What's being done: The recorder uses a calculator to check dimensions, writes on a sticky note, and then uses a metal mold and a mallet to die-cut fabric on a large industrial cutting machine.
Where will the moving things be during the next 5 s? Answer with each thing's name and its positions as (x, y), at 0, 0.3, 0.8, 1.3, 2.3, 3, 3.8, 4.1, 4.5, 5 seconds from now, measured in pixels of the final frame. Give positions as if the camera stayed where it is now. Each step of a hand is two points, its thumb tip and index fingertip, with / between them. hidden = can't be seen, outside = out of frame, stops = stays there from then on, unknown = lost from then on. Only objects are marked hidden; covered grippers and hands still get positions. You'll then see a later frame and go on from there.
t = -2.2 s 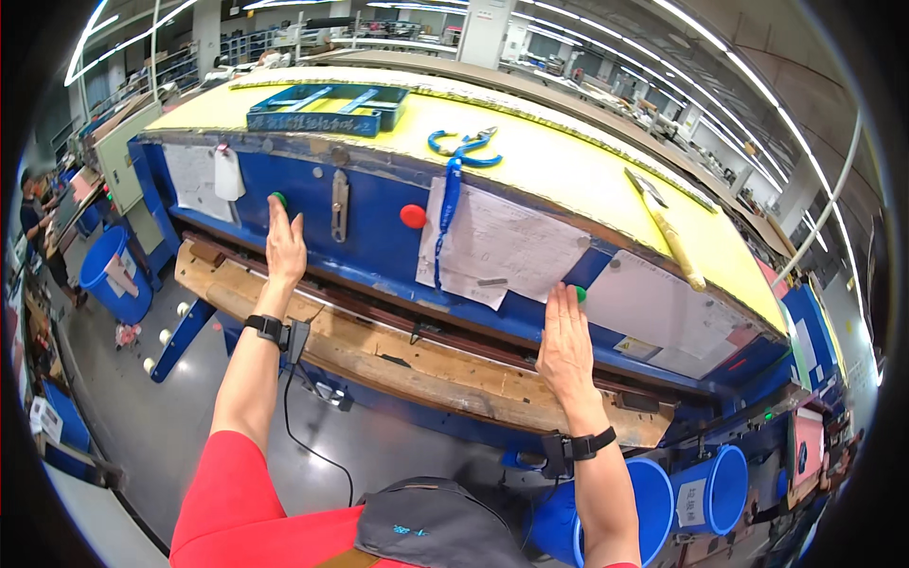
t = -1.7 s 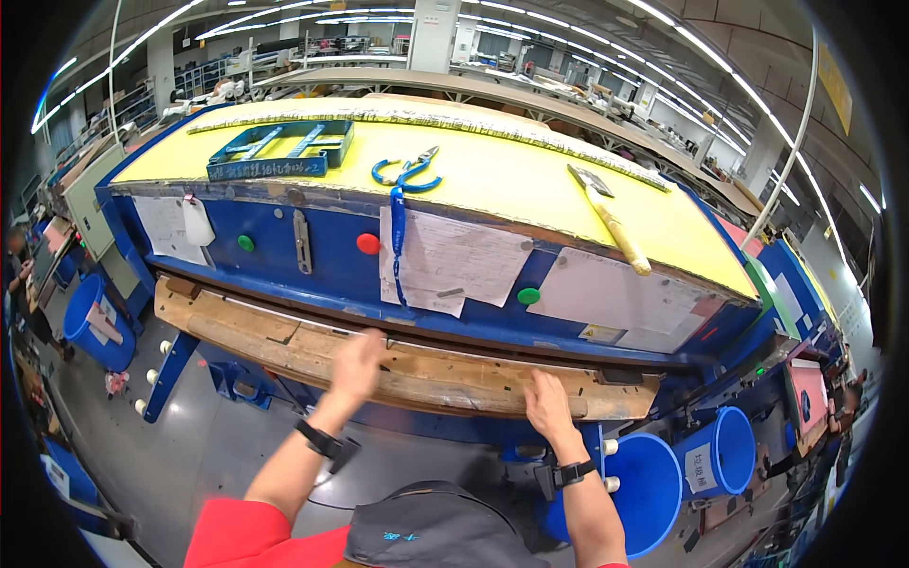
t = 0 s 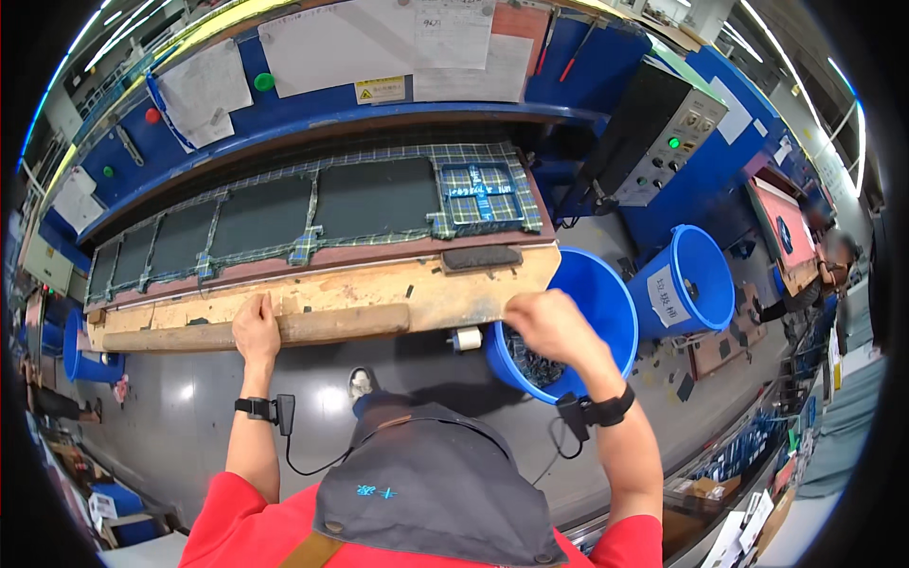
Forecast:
mallet with yellow handle: outside outside outside outside outside (432, 5) (603, 239) (535, 270) (733, 215) (549, 265)
square blue metal cutting die: (477, 193) (477, 193) (478, 221) (479, 224) (485, 215) (485, 215) (485, 215) (480, 228) stops
wooden sliding cutting table: (320, 284) (323, 289) (335, 314) stops
left hand: (267, 297)/(266, 304) (262, 300)/(260, 310) (445, 181)/(454, 173) (460, 188)/(472, 173) outside/(337, 10) (427, 33)/(443, 48) (503, 207)/(502, 206) (464, 193)/(464, 186) (460, 196)/(464, 193) (467, 192)/(466, 192)
right hand: (510, 319)/(511, 314) (508, 235)/(507, 239) (464, 203)/(467, 194) (460, 202)/(464, 198) (575, 224)/(577, 211) (559, 162)/(557, 150) (575, 310)/(582, 300) (547, 341)/(560, 325) (635, 275)/(641, 262) (556, 327)/(572, 322)

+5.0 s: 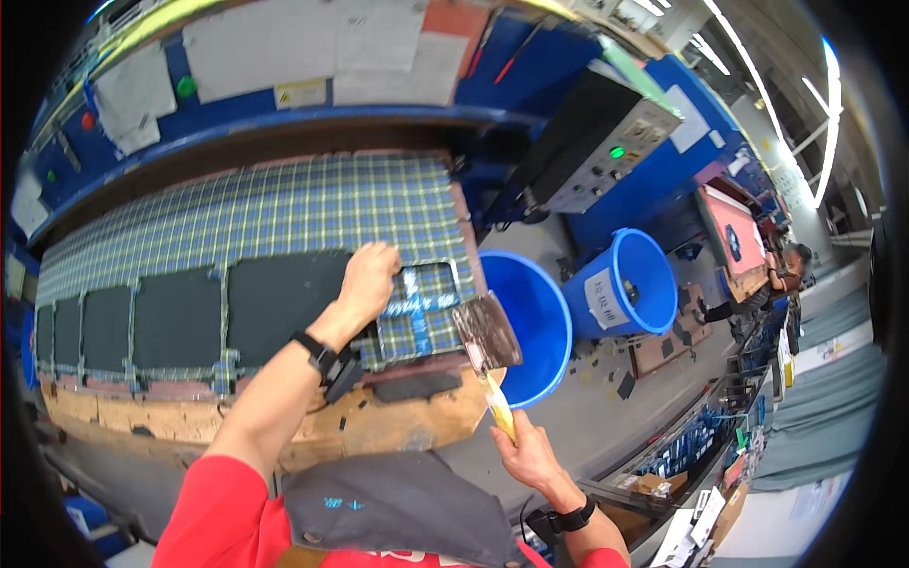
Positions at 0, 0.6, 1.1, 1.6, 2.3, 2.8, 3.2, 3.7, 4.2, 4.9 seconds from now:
mallet with yellow handle: (489, 369) (534, 93) outside outside hidden hidden hidden hidden hidden hidden
square blue metal cutting die: (418, 307) (430, 308) (431, 310) (426, 312) (420, 312) (431, 311) (495, 285) (422, 214) (414, 221) (412, 227)
left hand: (394, 267)/(394, 267) (404, 274)/(404, 272) (401, 273)/(406, 269) (411, 273)/(408, 272) (402, 255)/(413, 239) (402, 255)/(413, 238) (399, 253)/(410, 234) (375, 301)/(368, 270) (376, 305)/(375, 278) (379, 307)/(375, 279)
right hand: (496, 429)/(512, 420) (538, 183)/(532, 193) (518, 82)/(516, 83) (466, 347)/(476, 326) (415, 326)/(430, 294) (421, 322)/(438, 289) (489, 299)/(506, 268) (417, 222)/(433, 206) (408, 230)/(425, 212) (406, 236)/(424, 215)

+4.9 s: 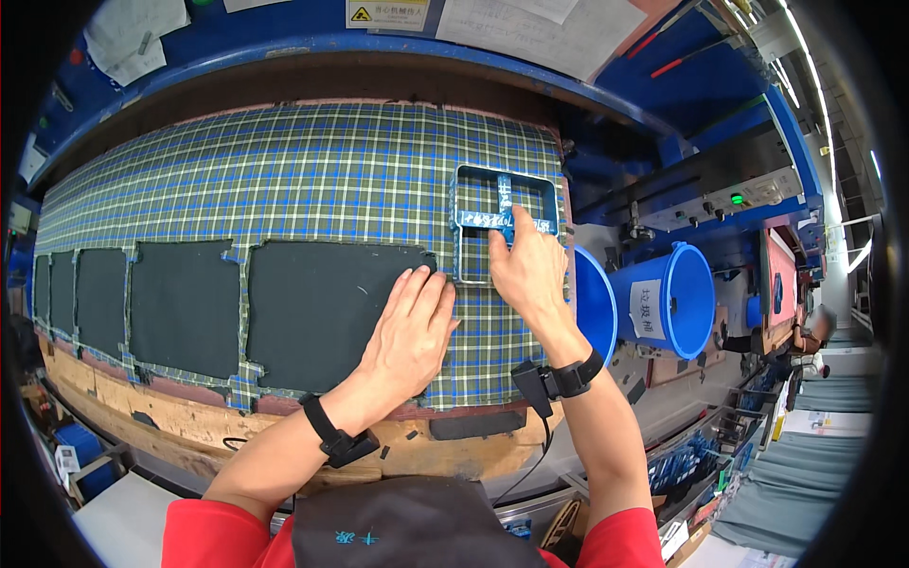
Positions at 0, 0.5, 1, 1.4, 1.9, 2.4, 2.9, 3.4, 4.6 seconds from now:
left hand: (451, 322)/(453, 287) (450, 319)/(453, 285) (447, 320)/(453, 289) (444, 313)/(454, 284) (441, 316)/(453, 292) (451, 282)/(453, 242) (442, 284)/(451, 237) (438, 300)/(447, 245) (435, 298)/(443, 248)
right hand: (497, 233)/(522, 207) (499, 227)/(522, 203) (496, 229)/(519, 205) (494, 222)/(514, 216) (571, 261)/(579, 242) (547, 267)/(557, 244) (542, 273)/(552, 247) (545, 286)/(554, 255) (543, 288)/(555, 260)

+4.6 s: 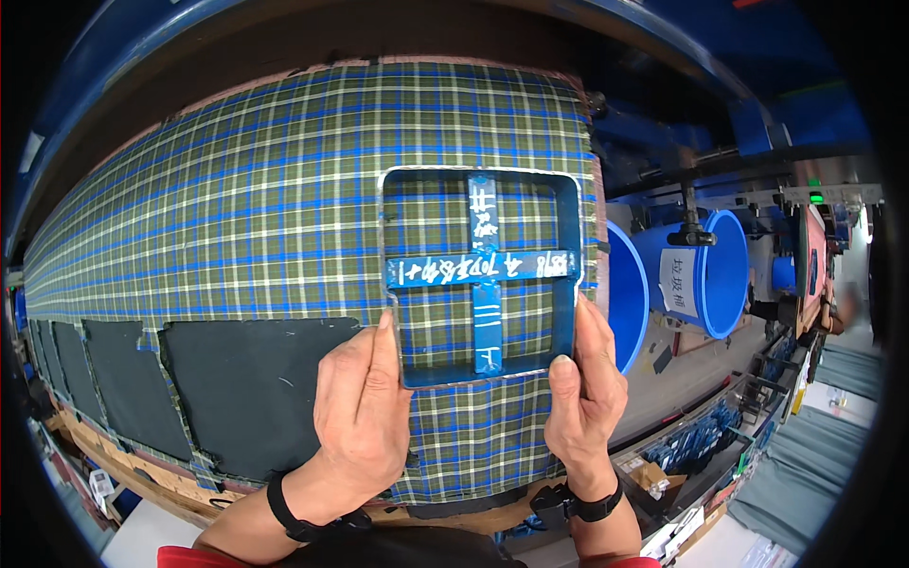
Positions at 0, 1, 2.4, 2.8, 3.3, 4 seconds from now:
square blue metal cutting die: (484, 270) (489, 273) (496, 289) (488, 275) (488, 267) (498, 272)
left hand: (396, 369)/(390, 315) (393, 359)/(393, 303) (403, 346)/(398, 295) (404, 362)/(401, 307) (405, 361)/(401, 307) (422, 357)/(414, 303)
right hand: (555, 356)/(576, 300) (569, 347)/(587, 288) (562, 336)/(577, 283) (557, 345)/(579, 292) unknown

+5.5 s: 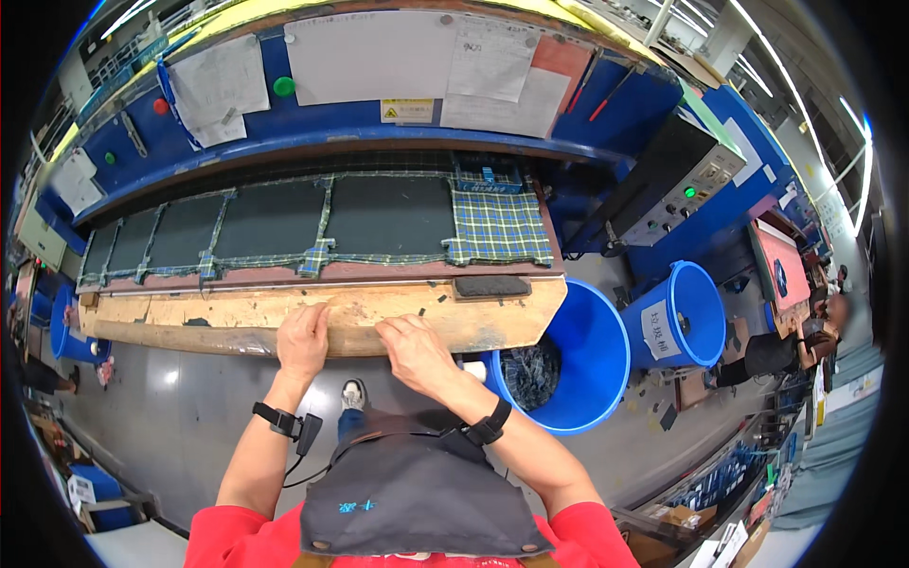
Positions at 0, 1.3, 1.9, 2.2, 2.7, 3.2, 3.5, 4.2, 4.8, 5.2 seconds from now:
mallet with yellow handle: (614, 31) (614, 31) (614, 31) (614, 31) (614, 31) (577, 16) (558, 9) outside (580, 41) (511, 238)
square blue metal cutting die: (487, 176) (487, 176) (487, 176) (487, 176) (487, 176) (487, 176) (487, 176) (476, 187) stops
wooden sliding cutting table: (327, 295) (258, 282) (289, 282) (312, 267) (318, 285) (334, 279) (352, 267) (357, 290) stops
left hand: (324, 311)/(322, 307) (99, 178)/(91, 183) (256, 236)/(264, 237) (340, 302)/(344, 296) (353, 308)/(350, 304) (347, 303)/(334, 310) (354, 265)/(340, 276) (451, 178)/(458, 168) stops
right hand: (390, 344)/(385, 330) (277, 149)/(274, 114) (401, 291)/(405, 294) (398, 288)/(402, 293) (394, 292)/(395, 290) (448, 329)/(444, 309) (576, 218)/(574, 215) (542, 8)/(559, 19) (596, 64)/(595, 74) (534, 300)/(542, 297)

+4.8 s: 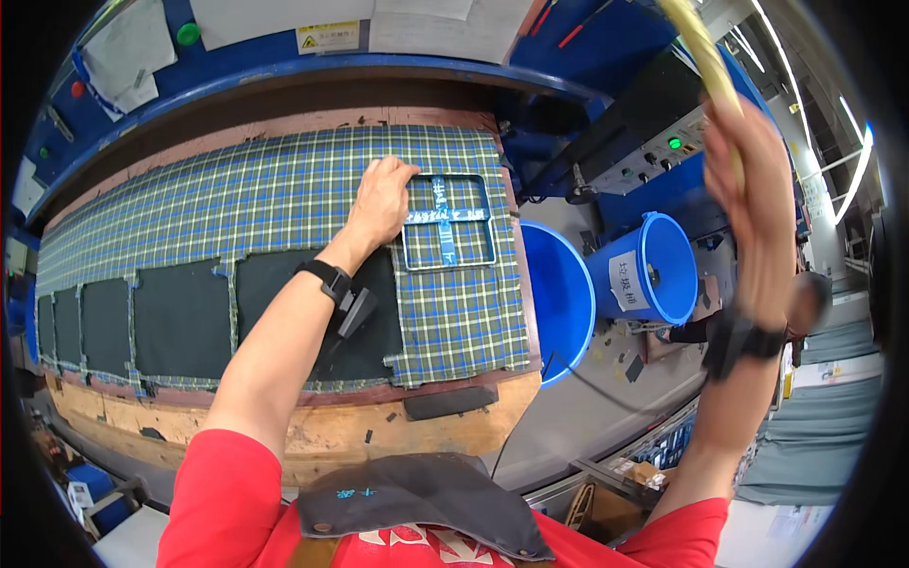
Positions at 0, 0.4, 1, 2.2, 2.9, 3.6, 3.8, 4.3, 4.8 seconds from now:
mallet with yellow handle: (696, 40) (499, 316) (510, 327) (566, 335) (517, 212) (537, 276) (525, 302) (533, 253) outside
left hand: (401, 184)/(417, 170) (408, 181)/(426, 169) (417, 176)/(433, 169) (415, 174)/(433, 166) (411, 185)/(431, 174) (404, 179)/(425, 168) (407, 178)/(427, 165) (413, 180)/(430, 169) (421, 187)/(435, 175)
right hand: (718, 100)/(703, 110) (518, 399)/(529, 387) (518, 406)/(529, 401) (546, 386)/(556, 377) (550, 276)/(567, 286) (546, 363)/(556, 362) (540, 383)/(551, 375) (551, 350)/(555, 361) outside/(622, 5)

